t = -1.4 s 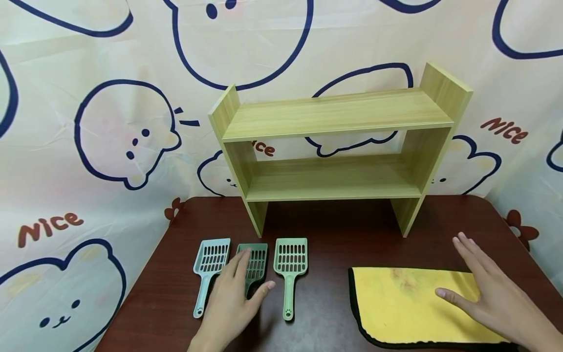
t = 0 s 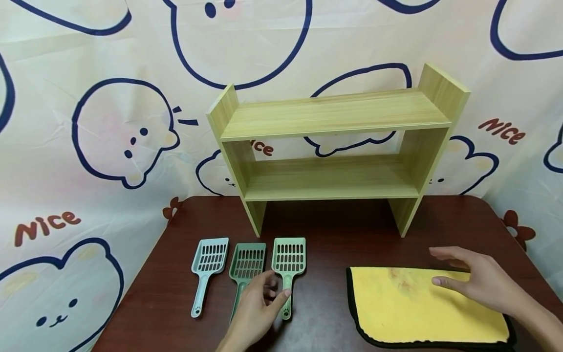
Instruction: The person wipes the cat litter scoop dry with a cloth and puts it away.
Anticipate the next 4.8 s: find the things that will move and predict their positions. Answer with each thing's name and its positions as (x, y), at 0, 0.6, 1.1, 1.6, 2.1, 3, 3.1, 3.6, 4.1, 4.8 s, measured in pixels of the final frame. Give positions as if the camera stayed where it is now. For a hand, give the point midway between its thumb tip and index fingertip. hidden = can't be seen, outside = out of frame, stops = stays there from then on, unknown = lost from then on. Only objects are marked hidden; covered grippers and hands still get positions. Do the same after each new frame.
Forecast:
light green litter scoop: (289, 267) (289, 267) (289, 267) (290, 268) (290, 268) (291, 265) (290, 265) (291, 257) (300, 257) (310, 254)
yellow cloth with black trim: (427, 307) (427, 307) (427, 307) (427, 305) (426, 305) (413, 295) (411, 293) (412, 289) (407, 288) (405, 271)
left hand: (277, 282) (279, 284) (283, 291) (280, 293) (277, 291) (273, 284) (272, 283) (270, 274) (278, 274) (286, 269)
right hand: (424, 266) (411, 273) (411, 277) (413, 278) (415, 277) (421, 274) (422, 273) (424, 266) (420, 262) (411, 242)

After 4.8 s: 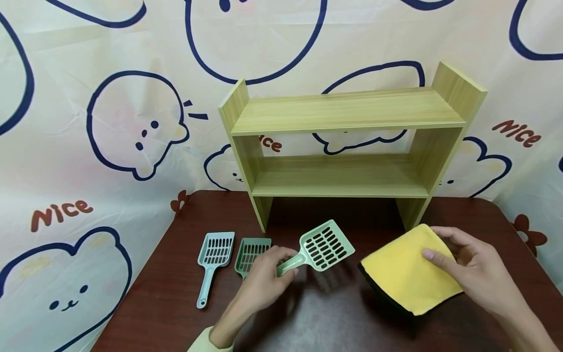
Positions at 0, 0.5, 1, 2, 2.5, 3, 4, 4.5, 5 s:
light green litter scoop: (316, 251) (318, 240) (322, 234) (334, 244) (341, 247) (341, 248) (332, 247) (338, 249) (337, 249)
yellow cloth with black trim: (412, 271) (411, 260) (413, 261) (395, 275) (384, 271) (370, 275) (377, 270) (367, 275) (365, 277)
left hand: (292, 265) (295, 254) (298, 246) (311, 252) (323, 255) (327, 259) (312, 255) (322, 259) (319, 259)
right hand: (418, 242) (416, 231) (415, 222) (374, 230) (357, 230) (344, 238) (364, 231) (347, 240) (351, 240)

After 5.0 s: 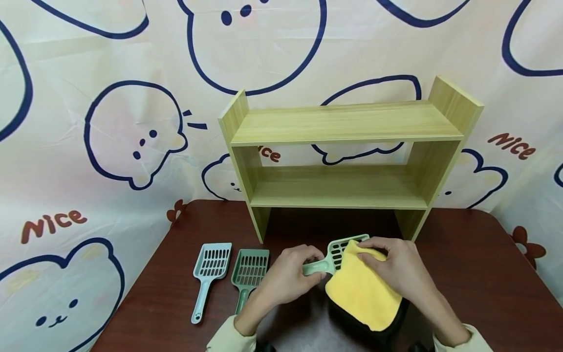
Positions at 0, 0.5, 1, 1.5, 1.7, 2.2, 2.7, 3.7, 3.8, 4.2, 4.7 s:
light green litter scoop: (337, 260) (328, 256) (333, 253) (339, 249) (336, 250) (331, 254) (334, 255) (319, 248) (319, 247) (313, 250) (318, 252)
yellow cloth with black trim: (365, 289) (378, 281) (374, 276) (365, 277) (366, 277) (376, 279) (359, 284) (393, 266) (396, 265) (397, 263) (390, 267)
left hand: (319, 270) (308, 265) (313, 261) (322, 258) (318, 259) (311, 262) (319, 264) (299, 258) (298, 257) (290, 259) (295, 261)
right hand: (351, 251) (366, 243) (357, 240) (349, 240) (354, 240) (363, 242) (341, 247) (388, 234) (392, 233) (399, 231) (388, 236)

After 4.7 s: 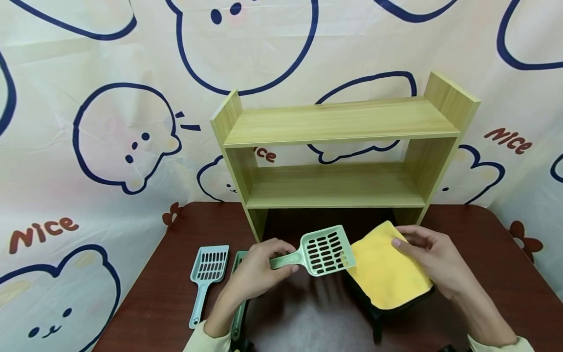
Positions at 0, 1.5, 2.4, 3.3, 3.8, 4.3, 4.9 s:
light green litter scoop: (316, 253) (337, 248) (334, 243) (328, 245) (332, 246) (335, 245) (326, 251)
yellow cloth with black trim: (388, 267) (362, 275) (359, 265) (374, 261) (363, 265) (355, 271) (375, 265)
left hand: (293, 263) (311, 257) (310, 253) (303, 254) (307, 254) (311, 254) (301, 258)
right hand: (386, 235) (361, 236) (363, 231) (376, 227) (364, 230) (359, 234) (375, 231)

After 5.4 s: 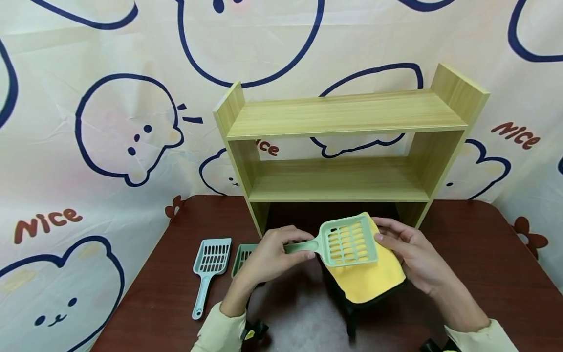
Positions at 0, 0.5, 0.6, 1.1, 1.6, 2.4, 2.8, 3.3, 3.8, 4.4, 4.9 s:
light green litter scoop: (334, 243) (336, 243) (335, 244) (327, 248) (326, 255) (341, 255) (347, 256) (337, 254) (333, 255) (339, 257) (341, 257)
yellow cloth with black trim: (364, 262) (361, 264) (364, 262) (386, 252) (383, 253) (366, 266) (362, 267) (376, 261) (377, 259) (369, 264) (368, 265)
left hand: (309, 250) (311, 250) (310, 250) (303, 254) (301, 259) (316, 259) (320, 260) (312, 259) (309, 258) (314, 261) (317, 261)
right hand: (366, 228) (364, 230) (365, 228) (385, 223) (383, 225) (362, 235) (360, 237) (373, 231) (374, 231) (364, 235) (363, 236)

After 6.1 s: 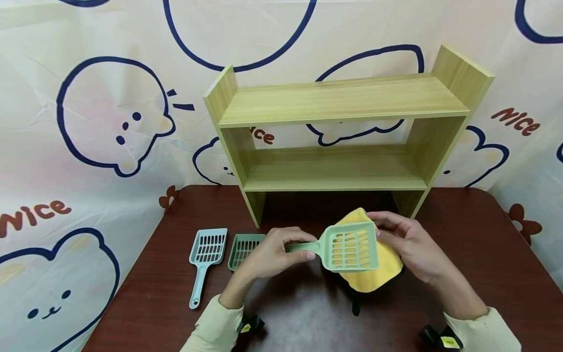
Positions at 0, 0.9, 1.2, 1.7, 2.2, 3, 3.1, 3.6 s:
light green litter scoop: (336, 247) (323, 234) (316, 225) (312, 220) (319, 218) (320, 217) (319, 217) (325, 214)
yellow cloth with black trim: (366, 253) (390, 241) (390, 244) (386, 250) (375, 257) (366, 256) (367, 258) (356, 266)
left hand: (312, 252) (298, 241) (292, 234) (288, 230) (295, 228) (296, 227) (295, 226) (301, 225)
right hand: (361, 225) (388, 213) (389, 217) (384, 222) (370, 229) (363, 233) (365, 235) (351, 241)

